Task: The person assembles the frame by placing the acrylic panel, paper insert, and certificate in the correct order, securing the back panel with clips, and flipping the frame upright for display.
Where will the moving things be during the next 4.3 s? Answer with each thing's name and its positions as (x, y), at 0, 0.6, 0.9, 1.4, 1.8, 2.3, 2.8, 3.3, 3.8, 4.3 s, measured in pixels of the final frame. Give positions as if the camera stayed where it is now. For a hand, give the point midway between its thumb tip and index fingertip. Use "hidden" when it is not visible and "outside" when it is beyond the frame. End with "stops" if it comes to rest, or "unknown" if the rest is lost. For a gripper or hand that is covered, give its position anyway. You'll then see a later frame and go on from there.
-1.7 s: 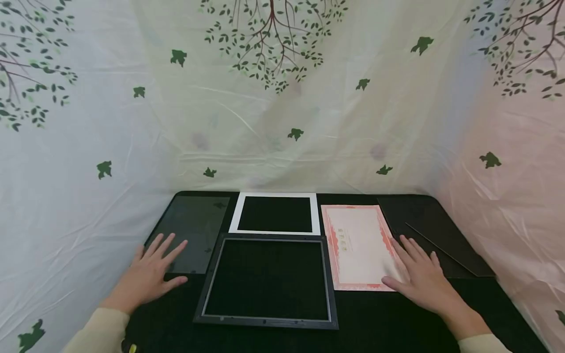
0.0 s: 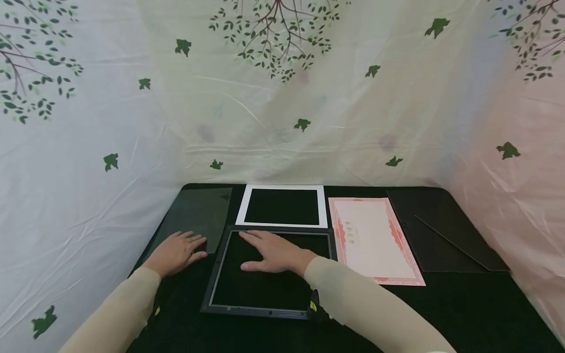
clear acrylic panel: (196, 222) (196, 223) (201, 225) (209, 220) (217, 222) (236, 220) (276, 232) (283, 234) (280, 231) (275, 219)
left hand: (207, 248) (213, 247) (222, 251) (227, 241) (217, 228) (212, 221) (230, 214) (249, 215) (251, 216) (240, 208)
right hand: (241, 250) (230, 243) (230, 241) (240, 236) (258, 229) (284, 223) (333, 218) (342, 219) (341, 217) (330, 217)

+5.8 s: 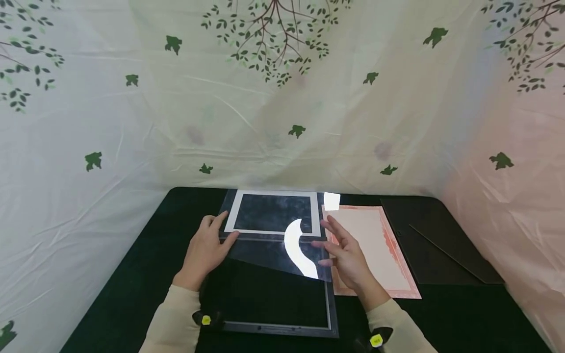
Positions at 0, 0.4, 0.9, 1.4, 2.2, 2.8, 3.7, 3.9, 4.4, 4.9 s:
clear acrylic panel: (275, 231) (272, 232) (269, 237) (270, 255) (268, 268) (268, 275) stops
left hand: (232, 222) (230, 220) (226, 232) (229, 254) (228, 268) unknown
right hand: (326, 228) (325, 229) (321, 233) (322, 249) (319, 263) (318, 266) (315, 269) (316, 269) (317, 271) (316, 277)

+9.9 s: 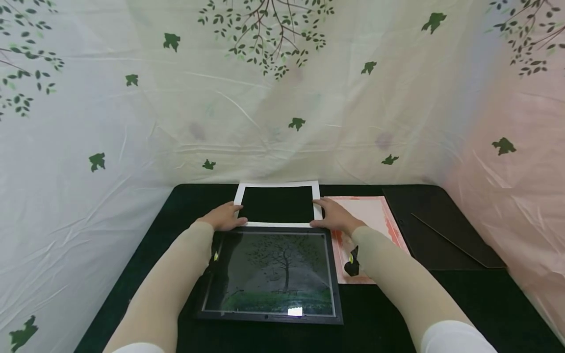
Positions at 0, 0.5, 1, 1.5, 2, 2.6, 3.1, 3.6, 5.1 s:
white paper mat insert: (277, 204) (278, 200) (278, 196) (282, 193) (284, 200) (282, 226) (282, 230) (279, 249) (270, 267)
left hand: (245, 212) (245, 209) (243, 210) (241, 215) (240, 224) (241, 233) (238, 235) (236, 246) (227, 261)
right hand: (312, 212) (315, 205) (318, 201) (328, 198) (339, 205) (339, 211) (334, 217) (328, 227) (323, 236)

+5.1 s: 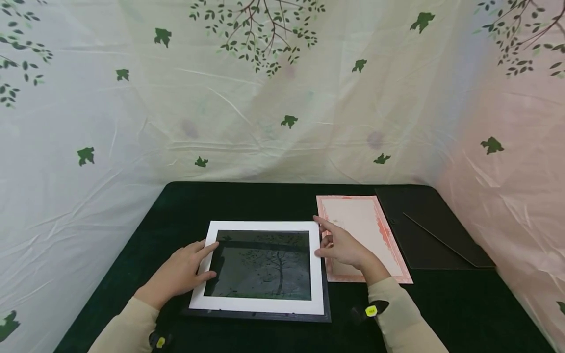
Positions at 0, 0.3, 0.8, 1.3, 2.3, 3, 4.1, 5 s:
clear acrylic panel: (261, 269) (261, 269) (261, 269) (262, 269) (260, 250) stops
white paper mat insert: (260, 265) (261, 267) (261, 268) (262, 268) (259, 250) stops
dark picture frame: (261, 270) (261, 270) (261, 270) (262, 270) (259, 251) stops
left hand: (217, 259) (218, 262) (217, 265) (216, 266) (220, 249) (220, 252) (301, 260) (344, 275)
right hand: (314, 234) (315, 237) (314, 242) (314, 256) (307, 240) (306, 245) (370, 270) (376, 268)

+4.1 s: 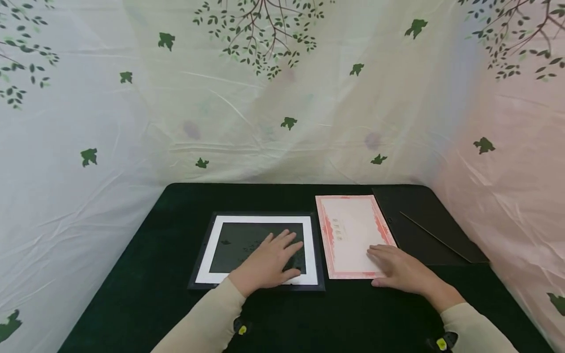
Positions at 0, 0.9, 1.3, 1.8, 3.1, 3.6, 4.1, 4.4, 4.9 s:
red-bordered certificate: (357, 235) (357, 235) (355, 235) (355, 235) (351, 226) (346, 221) (335, 215) (329, 210) (335, 199)
left hand: (302, 258) (344, 272) (342, 273) (341, 272) (337, 252) (323, 234) (307, 224) (298, 220) (287, 214)
right hand: (369, 267) (375, 265) (375, 265) (375, 266) (370, 259) (354, 254) (346, 241) (353, 226) (373, 208)

